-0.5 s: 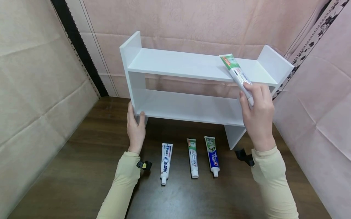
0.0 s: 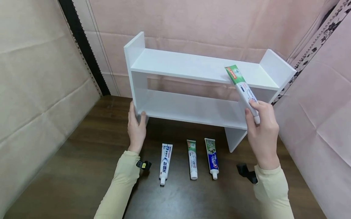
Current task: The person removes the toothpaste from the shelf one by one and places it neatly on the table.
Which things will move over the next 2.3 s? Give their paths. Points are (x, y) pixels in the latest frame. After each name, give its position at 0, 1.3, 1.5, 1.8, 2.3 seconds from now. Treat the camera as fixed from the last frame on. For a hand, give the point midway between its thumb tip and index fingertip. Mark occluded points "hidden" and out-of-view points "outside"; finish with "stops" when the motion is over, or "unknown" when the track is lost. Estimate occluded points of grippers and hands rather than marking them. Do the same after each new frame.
green and white toothpaste tube: (244, 91) (216, 142) (218, 146) (222, 151) (235, 154)
right hand: (248, 105) (225, 152) (226, 154) (229, 157) (238, 158)

